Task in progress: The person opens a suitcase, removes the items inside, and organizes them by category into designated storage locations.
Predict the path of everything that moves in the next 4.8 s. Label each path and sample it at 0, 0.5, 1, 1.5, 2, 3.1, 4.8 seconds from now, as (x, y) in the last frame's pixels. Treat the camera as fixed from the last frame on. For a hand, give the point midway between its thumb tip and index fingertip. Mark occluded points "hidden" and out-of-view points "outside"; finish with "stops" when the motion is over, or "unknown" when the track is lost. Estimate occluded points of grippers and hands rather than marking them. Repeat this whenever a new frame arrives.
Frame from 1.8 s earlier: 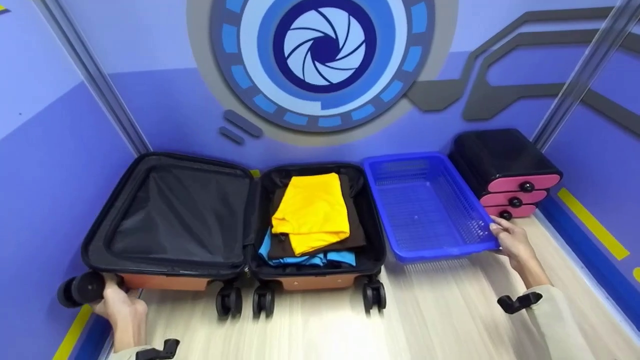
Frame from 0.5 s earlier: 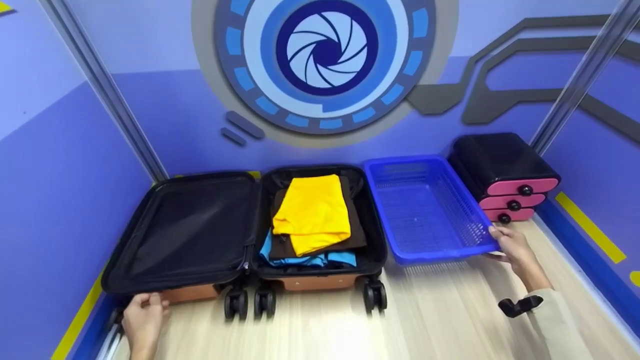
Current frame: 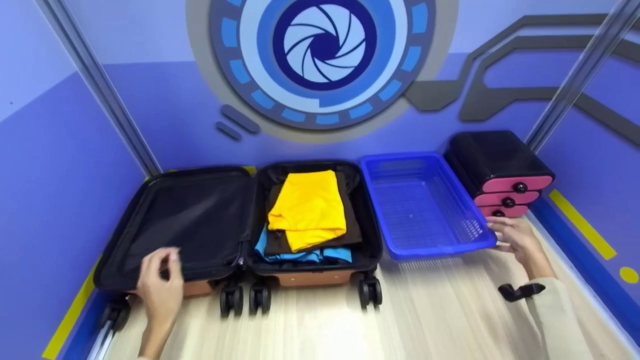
left hand: (181, 256) (238, 232) (249, 235) (248, 236) (252, 230) (251, 227) unknown
right hand: (485, 225) (488, 207) (428, 198) (376, 204) (351, 203) (332, 201) unknown

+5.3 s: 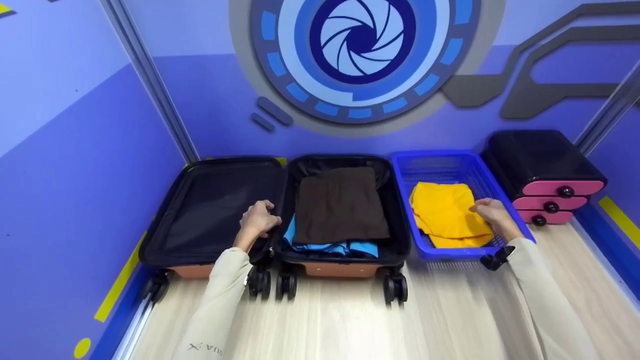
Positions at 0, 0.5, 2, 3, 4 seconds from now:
folded yellow garment: (449, 213) (447, 214) (417, 224) stops
right hand: (477, 213) (470, 198) (380, 202) (370, 212) (368, 203)

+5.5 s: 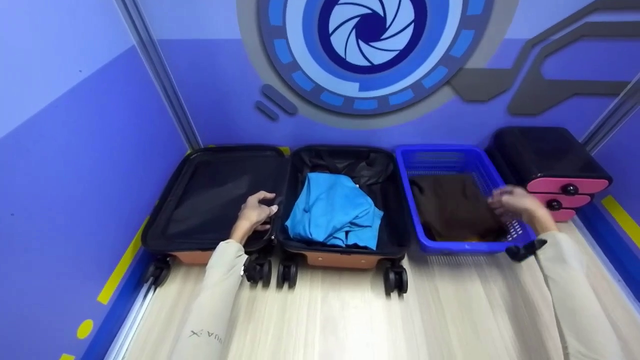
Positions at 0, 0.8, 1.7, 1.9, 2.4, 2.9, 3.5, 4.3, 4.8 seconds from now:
right hand: (490, 202) (487, 209) (486, 207) (486, 204) (445, 189) (400, 195) (380, 202) (363, 207) (357, 203)

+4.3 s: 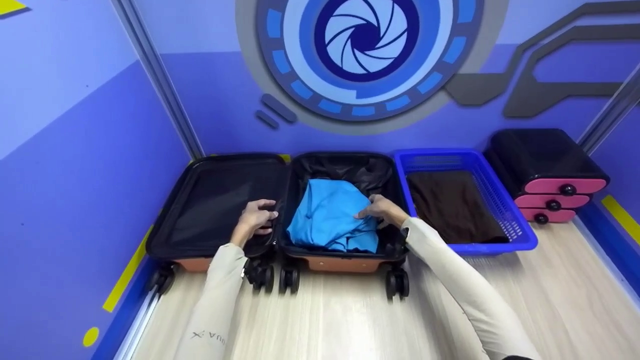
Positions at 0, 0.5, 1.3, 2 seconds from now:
light blue garment: (333, 216) (332, 214) (383, 174) (457, 206)
right hand: (363, 211) (357, 208) (407, 157) (489, 189)

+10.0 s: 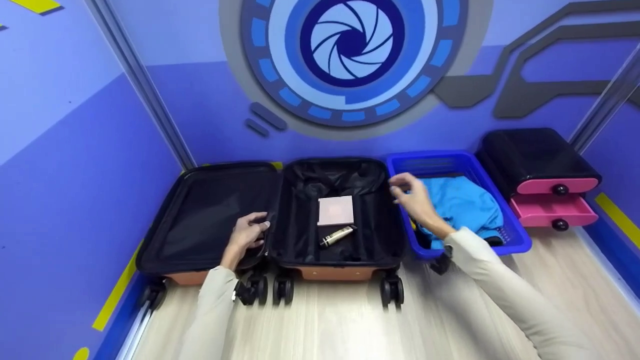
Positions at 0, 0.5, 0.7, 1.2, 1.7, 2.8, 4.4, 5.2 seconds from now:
gold cosmetic tube: (339, 235) (339, 235) (339, 235) (335, 244) (336, 248) (493, 171) hidden (543, 204)
right hand: (395, 190) (354, 219) (351, 234) (347, 245) (348, 254) (498, 174) unknown

